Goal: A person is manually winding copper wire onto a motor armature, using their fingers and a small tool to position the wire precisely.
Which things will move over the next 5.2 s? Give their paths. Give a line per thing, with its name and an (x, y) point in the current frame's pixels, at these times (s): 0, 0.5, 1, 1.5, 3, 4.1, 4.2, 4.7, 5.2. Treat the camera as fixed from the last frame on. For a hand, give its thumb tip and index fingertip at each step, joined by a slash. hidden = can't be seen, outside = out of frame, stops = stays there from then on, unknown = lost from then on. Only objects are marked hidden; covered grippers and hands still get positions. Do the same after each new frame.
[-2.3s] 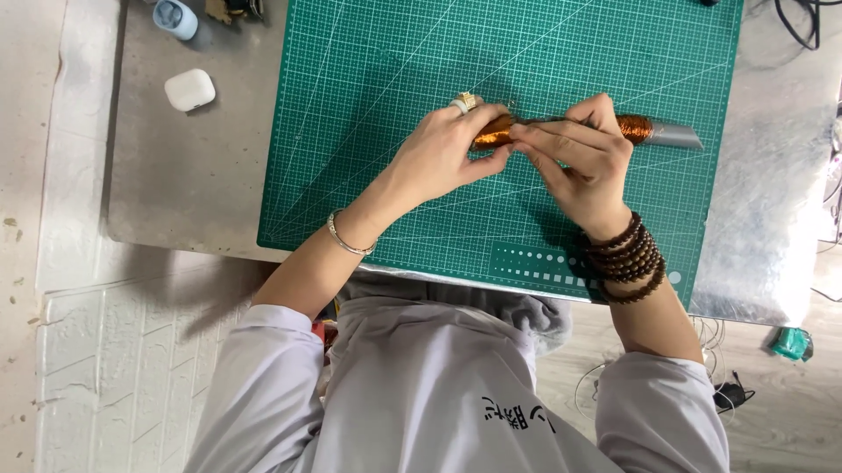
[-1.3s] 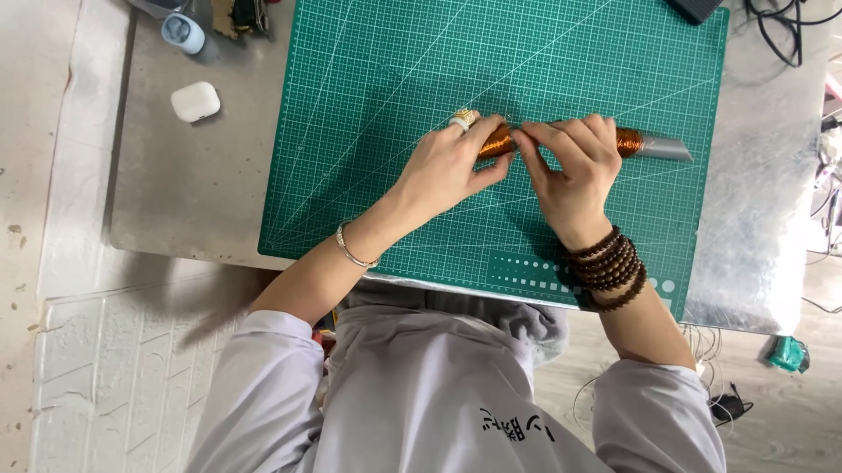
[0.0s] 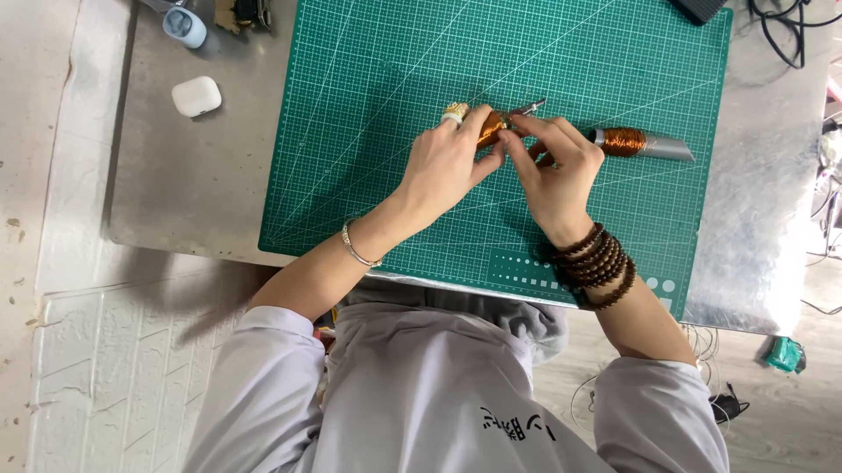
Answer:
right hand: (504, 132)/(514, 117) (516, 115)/(520, 104) (534, 111)/(531, 97) (534, 119)/(536, 117) (530, 138)/(529, 137) (526, 131)/(520, 134) (525, 129)/(522, 124) (527, 132)/(529, 124) (527, 133)/(530, 135)

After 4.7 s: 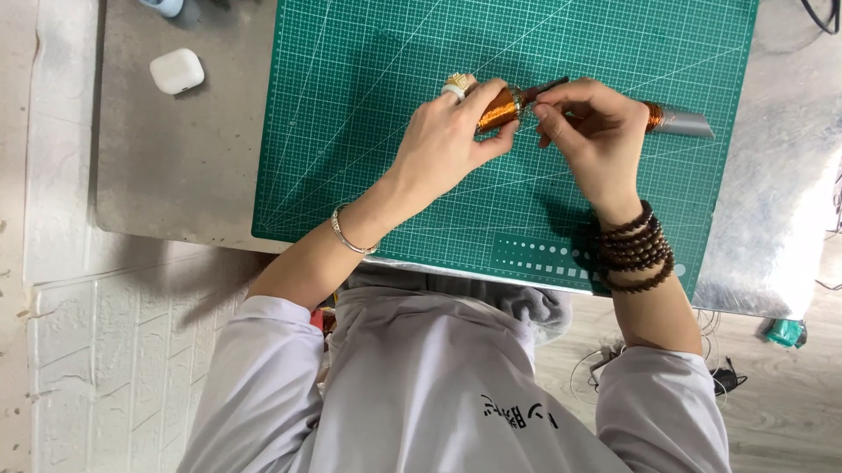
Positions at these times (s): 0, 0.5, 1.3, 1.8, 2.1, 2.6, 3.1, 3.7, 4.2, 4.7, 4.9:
left hand: (515, 124)/(503, 86) (513, 122)/(501, 84) (515, 125)/(504, 86) (513, 124)/(502, 87) (516, 127)/(504, 88) (516, 130)/(505, 90) (516, 129)/(505, 90) (521, 141)/(504, 89) (517, 130)/(505, 90) (511, 132)/(504, 97) (511, 131)/(499, 109)
right hand: (534, 108)/(538, 100) (535, 109)/(538, 112) (544, 123)/(539, 124) (538, 112)/(536, 114) (542, 115)/(539, 121) (540, 114)/(538, 119) (538, 117)/(538, 118) (545, 119)/(541, 125) (536, 116)/(537, 119) (619, 75)/(611, 91) (565, 118)/(551, 113)

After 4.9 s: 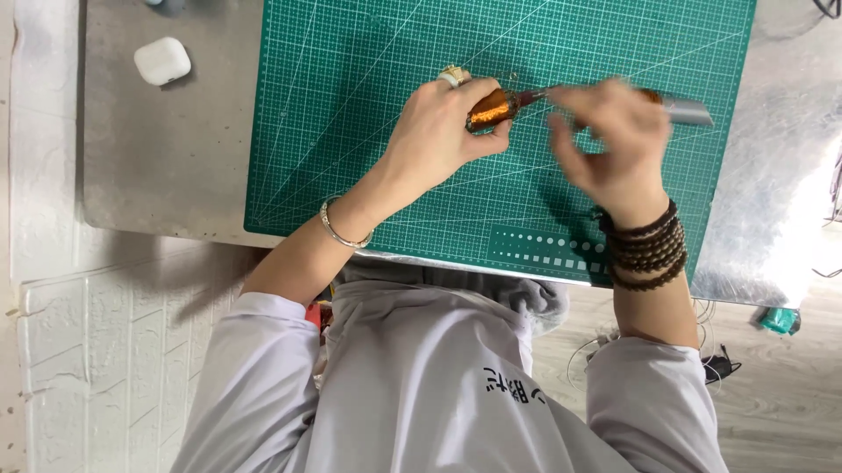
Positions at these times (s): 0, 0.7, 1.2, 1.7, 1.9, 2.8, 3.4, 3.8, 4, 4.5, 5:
copper-wound motor armature: (493, 109) (493, 121) (488, 120) (490, 119) (490, 121) (489, 120) (483, 111) (490, 122) (493, 125) stops
left hand: (507, 121)/(496, 98) (500, 144)/(488, 115) (510, 134)/(488, 128) (514, 136)/(494, 120) (510, 140)/(494, 114) (502, 139)/(486, 121) (507, 127)/(487, 117) (514, 139)/(500, 116) (516, 142)/(502, 119) stops
right hand: (563, 107)/(548, 102) (530, 115)/(530, 138) (565, 108)/(556, 89) (531, 114)/(522, 114) (524, 131)/(519, 123) (551, 128)/(551, 139) (532, 122)/(522, 107) (516, 117)/(514, 117) (517, 116)/(513, 121) (516, 112)/(510, 116) (517, 110)/(509, 113)

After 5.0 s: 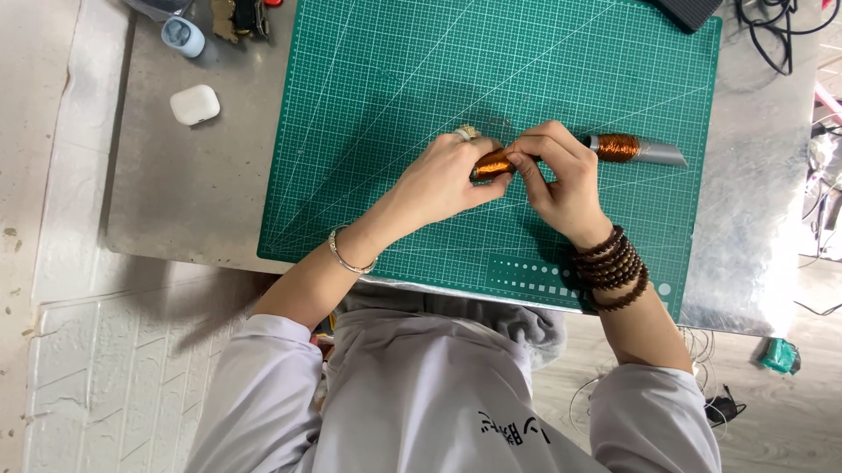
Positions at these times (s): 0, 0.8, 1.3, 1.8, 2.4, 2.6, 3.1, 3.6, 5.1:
copper-wound motor armature: (495, 164) (492, 158) (494, 163) (496, 166) (498, 168) (498, 168) (495, 163) (491, 155) (492, 147)
left hand: (513, 179)/(501, 154) (512, 175)/(500, 148) (512, 180)/(501, 155) (516, 183)/(503, 158) (513, 189)/(503, 162) (511, 186)/(501, 161) (511, 179)/(498, 150) (512, 169)/(493, 146) (505, 162)/(490, 128)
right hand: (511, 148)/(504, 151) (509, 147)/(509, 148) (509, 147)/(510, 144) (511, 145)/(509, 144) (511, 144)/(511, 143) (512, 143)/(513, 142) (506, 145)/(506, 140) (513, 146)/(512, 147) (528, 138)/(524, 137)

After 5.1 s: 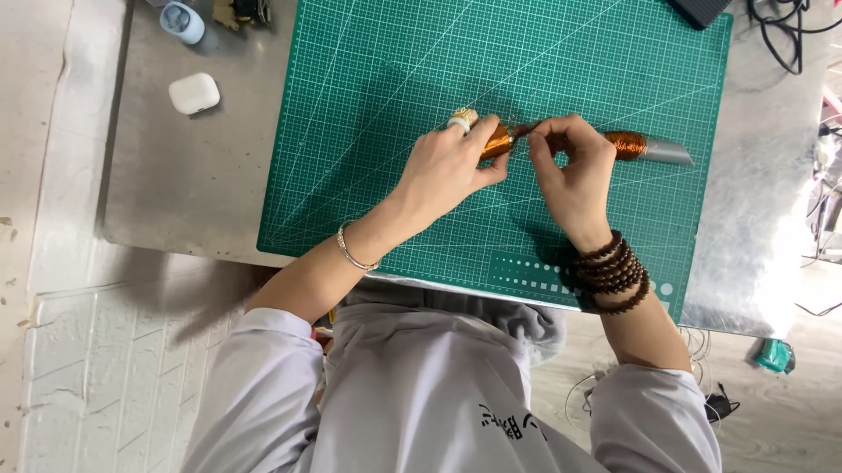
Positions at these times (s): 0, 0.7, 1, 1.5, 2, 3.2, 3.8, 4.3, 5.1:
left hand: (510, 158)/(496, 122) (510, 171)/(500, 143) (512, 147)/(496, 122) (511, 165)/(502, 152) (515, 173)/(499, 161) (515, 161)/(494, 133) (513, 155)/(499, 122) stops
right hand: (534, 133)/(530, 132) (589, 117)/(575, 119) (552, 120)/(550, 123) (525, 137)/(529, 143) (518, 142)/(517, 149) (518, 138)/(520, 135) (524, 141)/(522, 142) (527, 148)/(522, 151) (532, 143)/(524, 144)

